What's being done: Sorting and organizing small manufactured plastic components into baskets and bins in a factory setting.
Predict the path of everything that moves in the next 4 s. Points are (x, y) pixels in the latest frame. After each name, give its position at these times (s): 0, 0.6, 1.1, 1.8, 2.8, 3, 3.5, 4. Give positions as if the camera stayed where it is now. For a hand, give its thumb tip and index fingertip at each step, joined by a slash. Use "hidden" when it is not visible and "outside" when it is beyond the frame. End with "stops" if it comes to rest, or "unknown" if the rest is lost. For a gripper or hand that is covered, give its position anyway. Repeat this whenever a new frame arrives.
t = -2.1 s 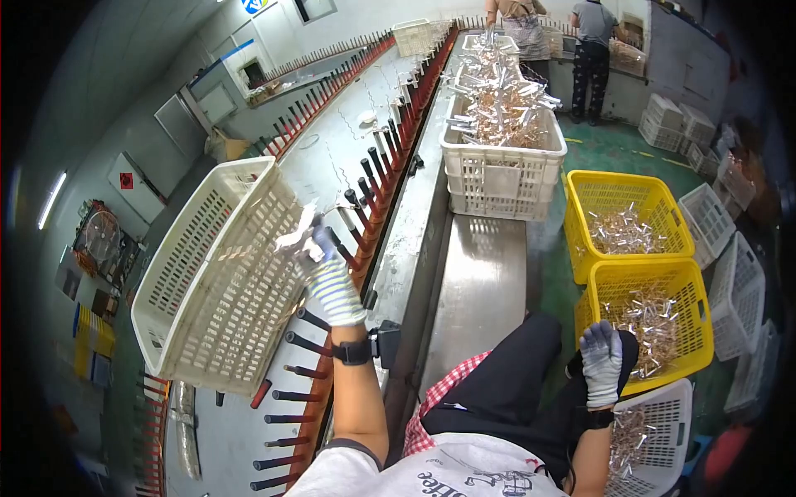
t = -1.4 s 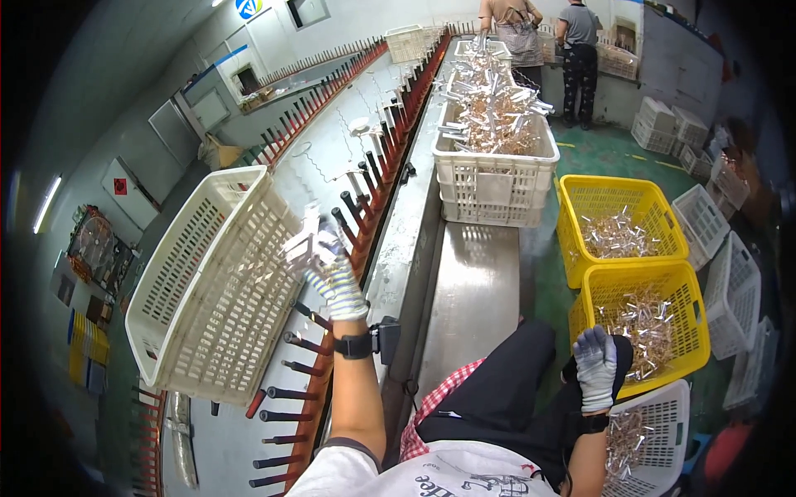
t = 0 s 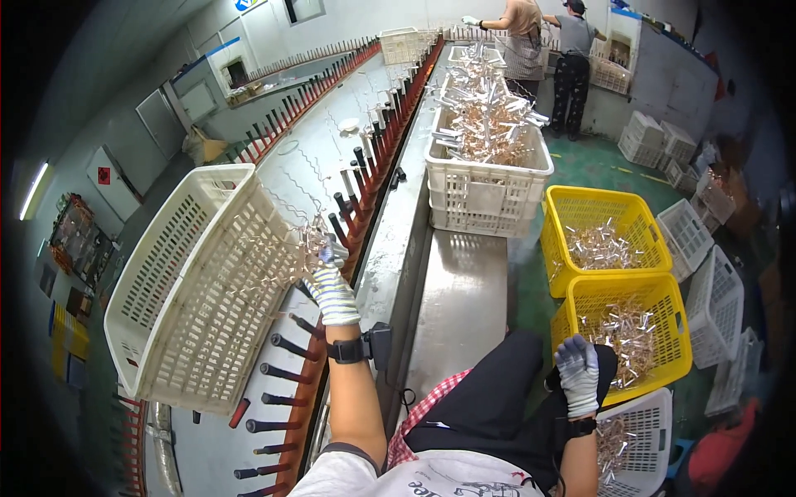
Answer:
bunch of silver wire-pronged holders: (306, 248) (551, 310) hidden hidden hidden hidden hidden hidden
bunch of silver wire-pronged holders: hidden hidden hidden (261, 321) (303, 328) (290, 328) (229, 363) (242, 352)
bunch of silver wire-pronged holders: hidden hidden hidden hidden hidden hidden (305, 276) (319, 253)
left hand: (331, 256)/(313, 236) (544, 348)/(553, 337) (551, 387)/(556, 351) (273, 315)/(264, 299) (319, 316)/(299, 303) (304, 316)/(289, 304) (235, 355)/(224, 336) (240, 350)/(237, 321)
right hand: (592, 345)/(579, 339) (558, 388)/(544, 376) (568, 382)/(556, 369) (590, 346)/(576, 338) (584, 345)/(571, 336) (562, 342)/(544, 333) (306, 294)/(306, 271) (316, 269)/(327, 253)

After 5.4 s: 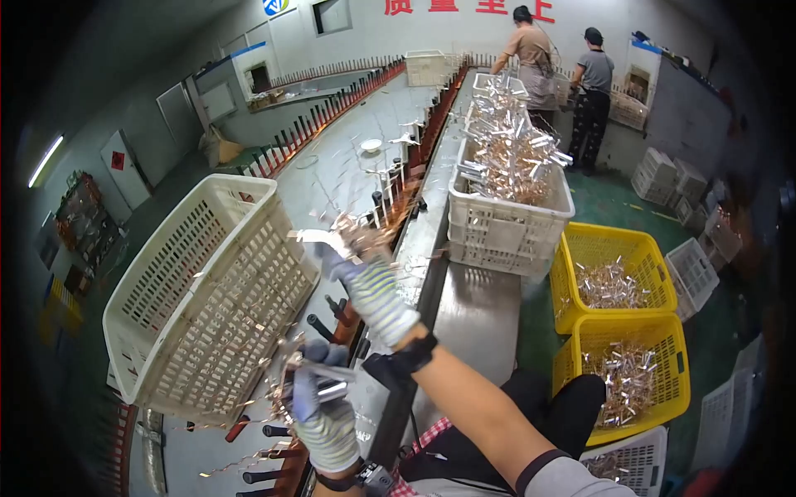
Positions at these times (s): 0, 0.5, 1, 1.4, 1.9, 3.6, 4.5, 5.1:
bunch of silver wire-pronged holders: (305, 379) (656, 437) hidden hidden hidden hidden hidden hidden
bunch of silver wire-pronged holders: hidden (317, 264) (317, 264) (268, 339) (316, 343) (488, 337) hidden hidden
bunch of silver wire-pronged holders: hidden hidden hidden hidden (372, 263) (560, 366) hidden hidden
left hand: (303, 368)/(306, 346) (635, 449)/(648, 430) (351, 345)/(310, 332) (273, 354)/(272, 339) (316, 340)/(307, 318) (524, 361)/(526, 346) (404, 332)/(382, 309) (311, 260)/(307, 252)
right hand: (345, 263)/(336, 252) (611, 480)/(619, 472) (633, 411)/(627, 403) (412, 354)/(406, 331) (359, 269)/(357, 253) (531, 385)/(534, 362) (642, 397)/(636, 385) (621, 385)/(615, 374)

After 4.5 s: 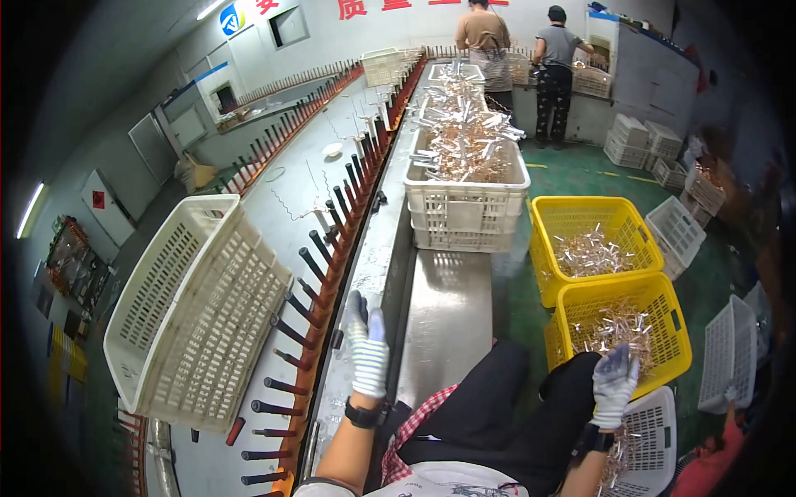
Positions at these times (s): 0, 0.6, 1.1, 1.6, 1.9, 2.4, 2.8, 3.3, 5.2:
bunch of silver wire-pronged holders: hidden (282, 258) (305, 211) (279, 208) (275, 226) (315, 232) (309, 237) (315, 228) hidden
left hand: (377, 312)/(355, 293) (289, 256)/(285, 249) (318, 207)/(320, 208) (309, 209)/(309, 216) (294, 220)/(298, 228) (329, 224)/(328, 226) (315, 228)/(305, 229) (327, 221)/(322, 213) (270, 315)/(262, 303)
right hand: (637, 358)/(627, 346) (612, 349)/(604, 337) (614, 346)/(607, 335) (650, 378)/(644, 363) (647, 376)/(643, 363) (633, 363)/(626, 349) unknown

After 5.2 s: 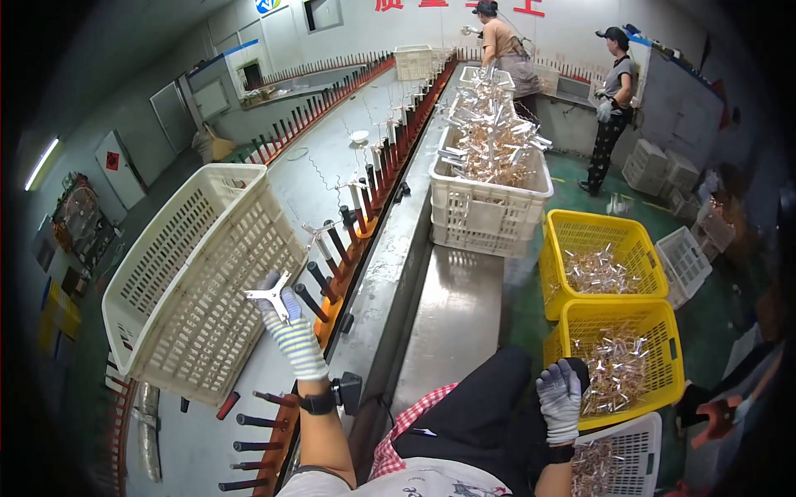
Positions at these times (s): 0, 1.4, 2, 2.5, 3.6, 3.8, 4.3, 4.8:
bunch of silver wire-pronged holders: (272, 296) (270, 278) (304, 282) (285, 354) (620, 364) hidden hidden hidden
bunch of silver wire-pronged holders: hidden hidden hidden hidden (289, 276) (289, 276) (262, 342) (233, 374)
bunch of silver wire-pronged holders: hidden hidden hidden hidden hidden hidden (296, 265) (278, 309)
left hand: (284, 290)/(277, 276) (300, 296)/(290, 276) (313, 299)/(299, 276) (299, 355)/(286, 341) (632, 396)/(643, 368) (629, 456)/(652, 412) (279, 358)/(253, 347) (247, 367)/(243, 353)
right hand: (576, 373)/(564, 362) (582, 374)/(570, 362) (492, 362)/(477, 344) (337, 346)/(335, 326) (633, 391)/(632, 376) (634, 461)/(635, 454) (576, 347)/(570, 337) (274, 325)/(276, 303)

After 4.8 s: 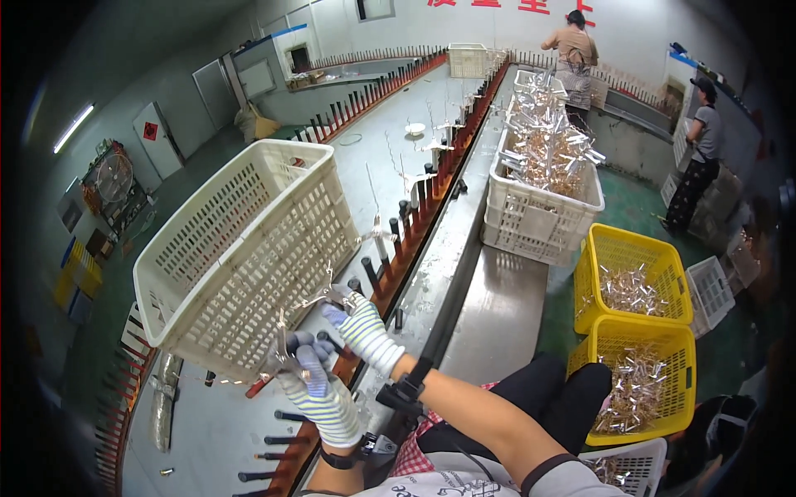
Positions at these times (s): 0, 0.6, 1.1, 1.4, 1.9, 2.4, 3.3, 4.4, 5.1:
bunch of silver wire-pronged holders: (281, 357) (336, 310) (280, 329) (309, 326) (321, 325) (558, 330) hidden hidden hidden
bunch of silver wire-pronged holders: (330, 293) (433, 249) (376, 230) (382, 234) (387, 215) (620, 385) hidden hidden hidden
bunch of silver wire-pronged holders: hidden hidden hidden hidden hidden hidden (362, 244) (389, 246) (611, 463)
left hand: (302, 351)/(297, 336) (349, 296)/(330, 284) (262, 334)/(254, 291) (292, 329)/(293, 289) (308, 310)/(312, 281) (564, 355)/(569, 348) (424, 310)/(391, 288) (482, 257)/(481, 240) (548, 378)/(554, 362)
right hand: (324, 309)/(328, 287) (419, 258)/(416, 247) (372, 251)/(372, 252) (370, 239)/(365, 224) (398, 227)/(393, 216) (611, 389)/(624, 373) (637, 396)/(632, 383) (530, 389)/(533, 362) (619, 460)/(613, 462)

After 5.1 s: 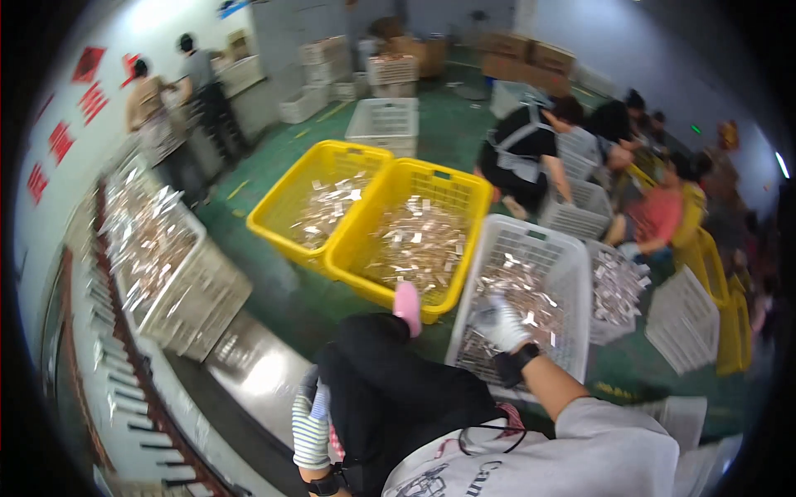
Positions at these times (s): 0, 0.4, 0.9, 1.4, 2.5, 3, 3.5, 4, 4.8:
bunch of silver wire-pronged holders: hidden hidden (161, 461) (148, 455) (196, 481) outside outside (209, 385) hidden
left hand: (330, 389)/(321, 369) (220, 461)/(199, 465) (162, 447)/(155, 455) (158, 406)/(159, 407) (201, 465)/(196, 455) outside (190, 488)/(179, 487) (247, 402)/(235, 384) (271, 472)/(232, 476)
right hand: (492, 297)/(492, 303) (412, 296)/(396, 302) (394, 310)/(379, 314) (379, 320)/(366, 327) (387, 313)/(374, 317) (393, 309)/(374, 314) (394, 309)/(375, 313) (381, 336)/(364, 329) (537, 289)/(529, 291)

